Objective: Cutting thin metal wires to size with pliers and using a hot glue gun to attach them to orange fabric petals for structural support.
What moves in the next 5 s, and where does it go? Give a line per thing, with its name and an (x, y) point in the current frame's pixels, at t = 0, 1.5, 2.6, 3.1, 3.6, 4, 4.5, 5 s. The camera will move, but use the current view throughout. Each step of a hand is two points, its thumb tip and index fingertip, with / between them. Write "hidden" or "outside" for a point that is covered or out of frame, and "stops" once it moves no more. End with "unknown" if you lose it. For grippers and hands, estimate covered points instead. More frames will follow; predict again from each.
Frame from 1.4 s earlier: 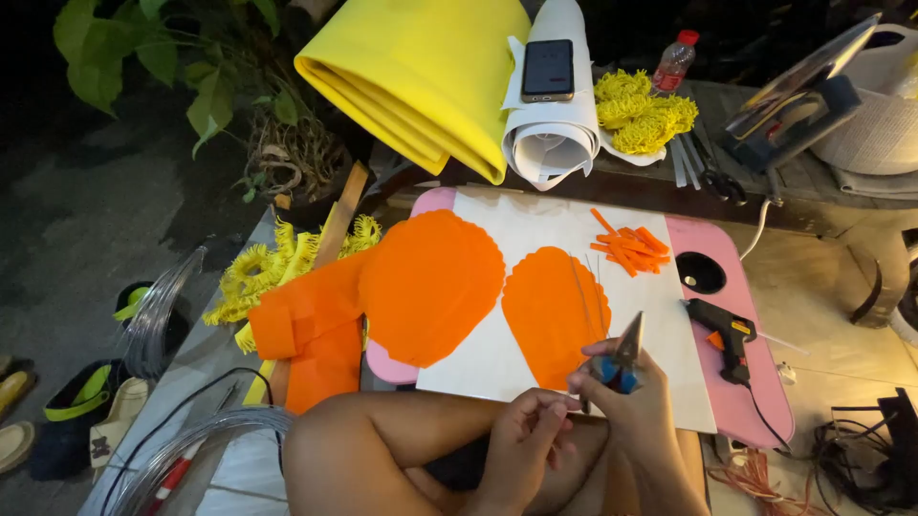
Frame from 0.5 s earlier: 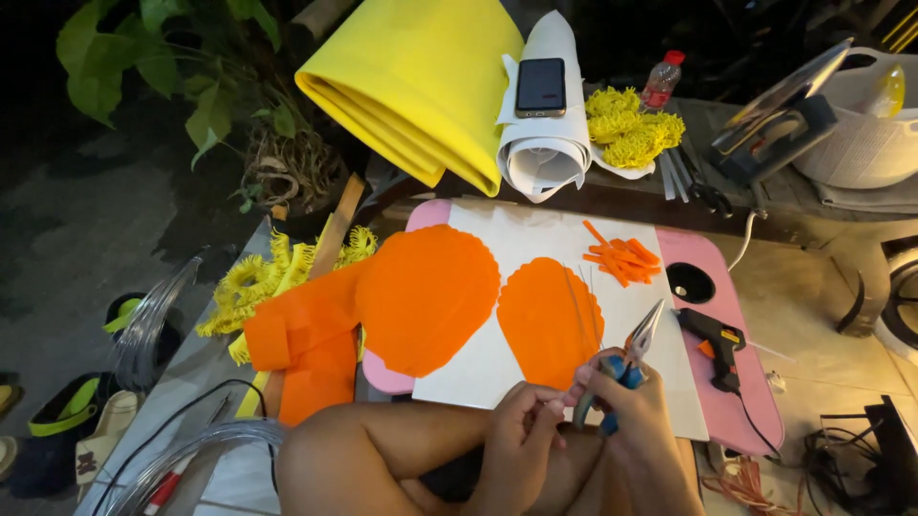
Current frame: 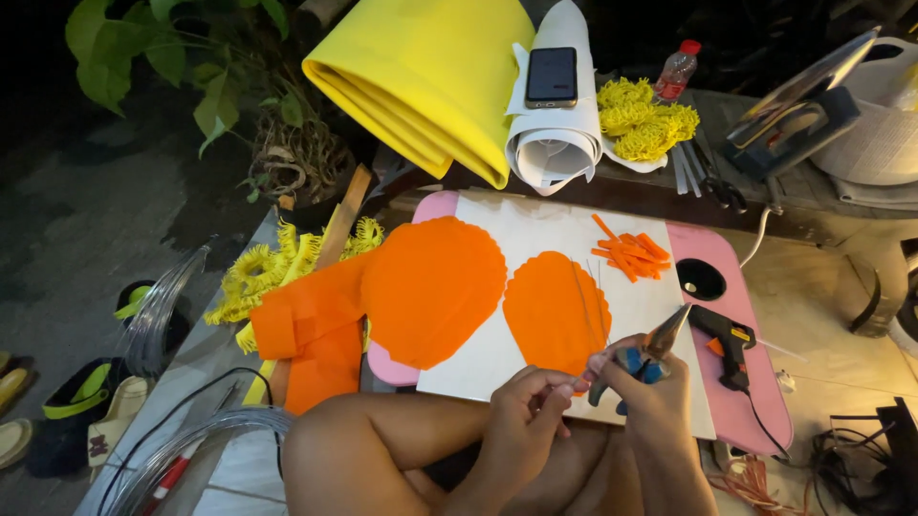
blue-handled needle-nose pliers: (645, 358) (705, 290) (721, 295) (719, 314) (597, 374) (549, 380) (550, 371) (552, 370)
thin metal wire piece: (588, 380) (617, 317) (602, 340) (602, 362) (552, 310) (552, 305) (568, 318) (586, 331)
long thin metal wire: hidden hidden hidden hidden (561, 305) (562, 300) (576, 308) (572, 339)
left hand: (567, 392)/(581, 391) (563, 351)/(577, 355) (516, 406)/(524, 404) (521, 424)/(527, 428) (527, 359)/(534, 356) (522, 360)/(528, 356) (526, 354)/(533, 357) (484, 386)/(480, 376)
right hand: (600, 365)/(609, 358) (663, 289)/(670, 287) (677, 298)/(685, 290) (675, 317)/(686, 311) (561, 380)/(562, 372) (516, 380)/(513, 373) (515, 372)/(518, 359) (515, 371)/(517, 368)

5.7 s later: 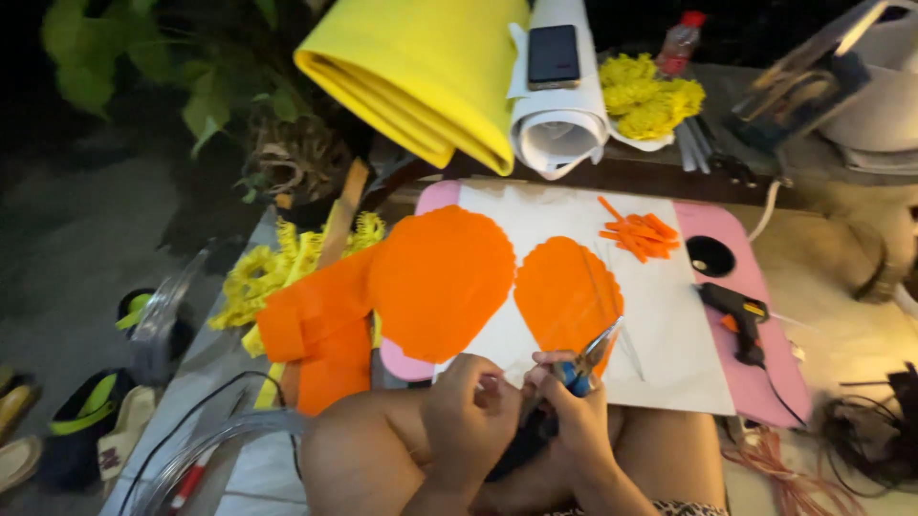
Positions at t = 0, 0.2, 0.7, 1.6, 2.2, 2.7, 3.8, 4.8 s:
blue-handled needle-nose pliers: (581, 370) (615, 354) (612, 359) (533, 411) (518, 400) (524, 404) (595, 419) (665, 387)
thin metal wire piece: (595, 341) (591, 302) (579, 301) stops
long thin metal wire: (529, 383) (486, 337) (507, 329) (520, 327) (526, 361) (538, 360) (564, 435) (717, 343)
left hand: (505, 388)/(498, 383) (474, 385)/(468, 378) (483, 408)/(477, 401) (495, 395)/(493, 391) (506, 405)/(496, 405) (511, 409)/(501, 409) (513, 469)/(530, 472) outside
right hand: (539, 378)/(539, 360) (585, 370)/(583, 349) (620, 385)/(620, 380) (530, 437)/(521, 399) (512, 431)/(497, 394) (515, 428)/(511, 404) (571, 408)/(589, 407) (640, 377)/(652, 379)

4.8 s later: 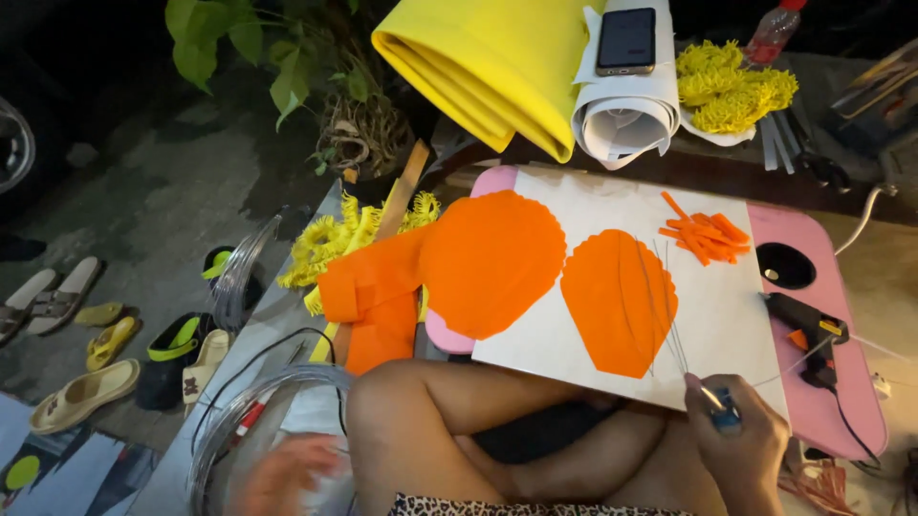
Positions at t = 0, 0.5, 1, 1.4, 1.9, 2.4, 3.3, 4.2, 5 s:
blue-handled needle-nose pliers: (719, 406) (693, 409) (664, 422) (657, 464) (626, 473) (612, 479) (737, 352) (720, 354) (726, 346)
long thin metal wire: (789, 368) (764, 358) (713, 371) (674, 380) (679, 358) (661, 345) (650, 338) (650, 359) (666, 352)
right hand: (692, 391)/(704, 395) (668, 399)/(682, 397) (638, 414)/(650, 414) (636, 439)/(642, 441) (611, 451)/(632, 454) (618, 493)/(600, 463) (690, 343)/(683, 334) (665, 350)/(674, 342) (677, 340)/(683, 332)

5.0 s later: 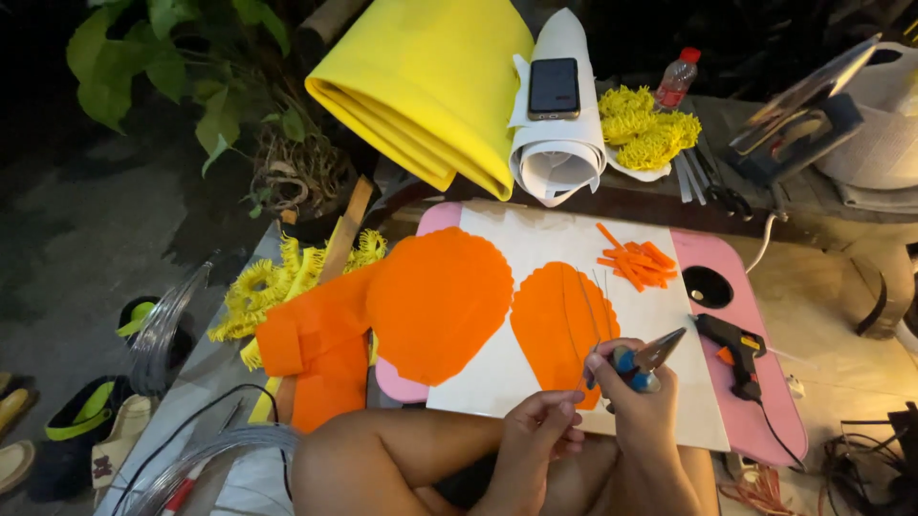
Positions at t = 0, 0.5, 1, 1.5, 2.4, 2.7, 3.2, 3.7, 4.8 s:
blue-handled needle-nose pliers: (638, 367) (632, 336) (643, 323) (672, 337) (714, 324) (708, 328) (675, 342) (669, 343) (680, 342)
long thin metal wire: (590, 378) (585, 350) (592, 355) (603, 356) (624, 363) (605, 367) (600, 369) (593, 374) (600, 383)
left hand: (568, 409)/(579, 400) (567, 379)/(577, 371) (574, 383)/(588, 380) (582, 381)/(592, 379) (570, 413)/(580, 408) (562, 411)/(571, 407) (569, 396)/(586, 393) (567, 410)/(574, 405) (560, 414)/(573, 426)
right hand: (597, 367)/(601, 358) (592, 334)/(595, 326) (603, 334)/(607, 323) (621, 338)/(633, 328) (675, 322)/(685, 315) (664, 327)/(672, 317) (631, 340)/(640, 333) (623, 345)/(634, 337) (640, 343)/(648, 335)

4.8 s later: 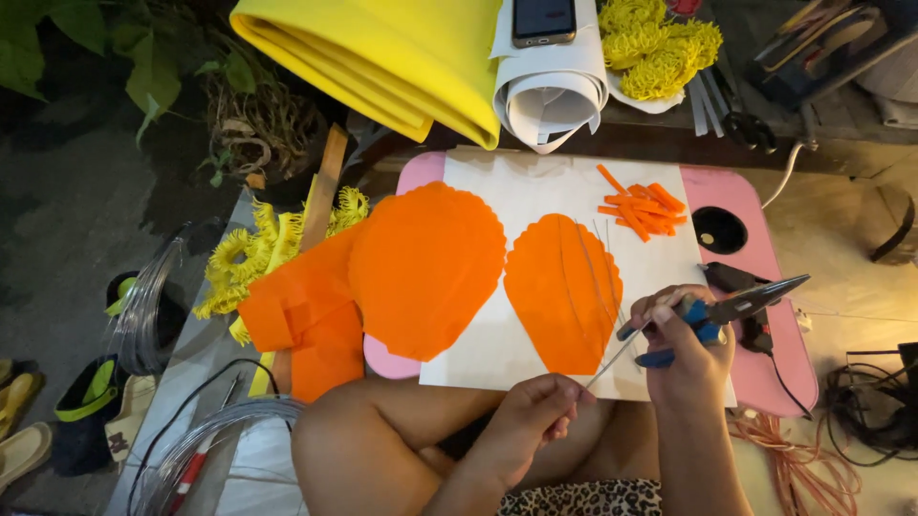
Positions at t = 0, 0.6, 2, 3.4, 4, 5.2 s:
blue-handled needle-nose pliers: (713, 315) (703, 313) (688, 314) (731, 259) (729, 250) (738, 228)
long thin metal wire: (614, 360) (601, 352) (609, 341) (615, 335) (620, 331) (605, 312)
left hand: (570, 392)/(584, 404) (565, 389)/(574, 387) (576, 372)/(585, 367) (561, 411)/(574, 398) (554, 424)/(568, 413) (533, 396)/(543, 388)
right hand: (663, 316)/(673, 306) (653, 313)/(669, 304) (637, 320)/(645, 313) (680, 268)/(693, 257) (687, 255)/(690, 250) (700, 229)/(707, 221)

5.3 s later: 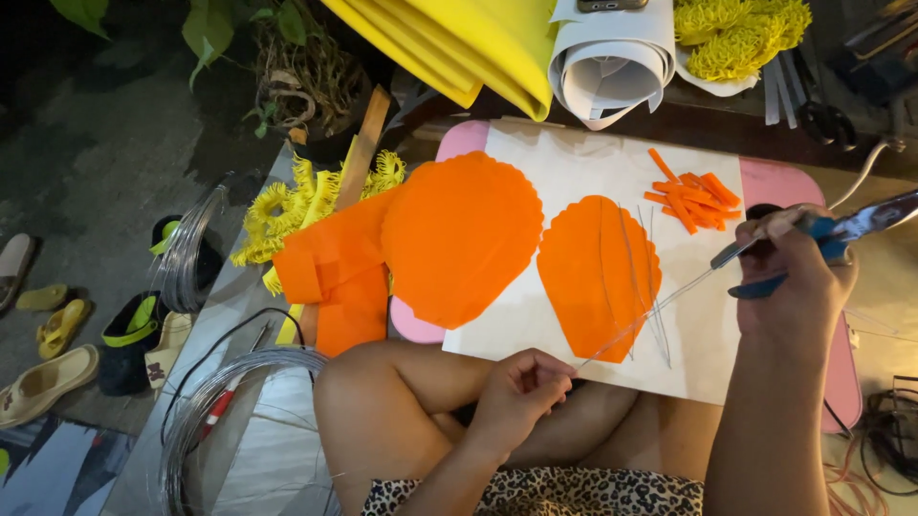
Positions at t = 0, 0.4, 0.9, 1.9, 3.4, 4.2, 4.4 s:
blue-handled needle-nose pliers: (832, 236) (839, 239) (836, 239) (803, 240) (573, 375) (579, 374) (585, 388)
long thin metal wire: (656, 308) (653, 311) (671, 317) (627, 309) (603, 269) (618, 313) (652, 291)
left hand: (564, 387)/(571, 377) (560, 383)/(556, 384) (573, 399)/(570, 396) (543, 380)/(540, 378) (543, 359)/(519, 351) (562, 373)/(537, 372) (570, 389)/(545, 382)
right hand: (781, 231)/(793, 225) (782, 237)/(796, 229) (786, 238)/(797, 231) (750, 237)/(761, 229) (559, 404)/(557, 363) (566, 397)/(568, 367) (571, 401)/(572, 374)

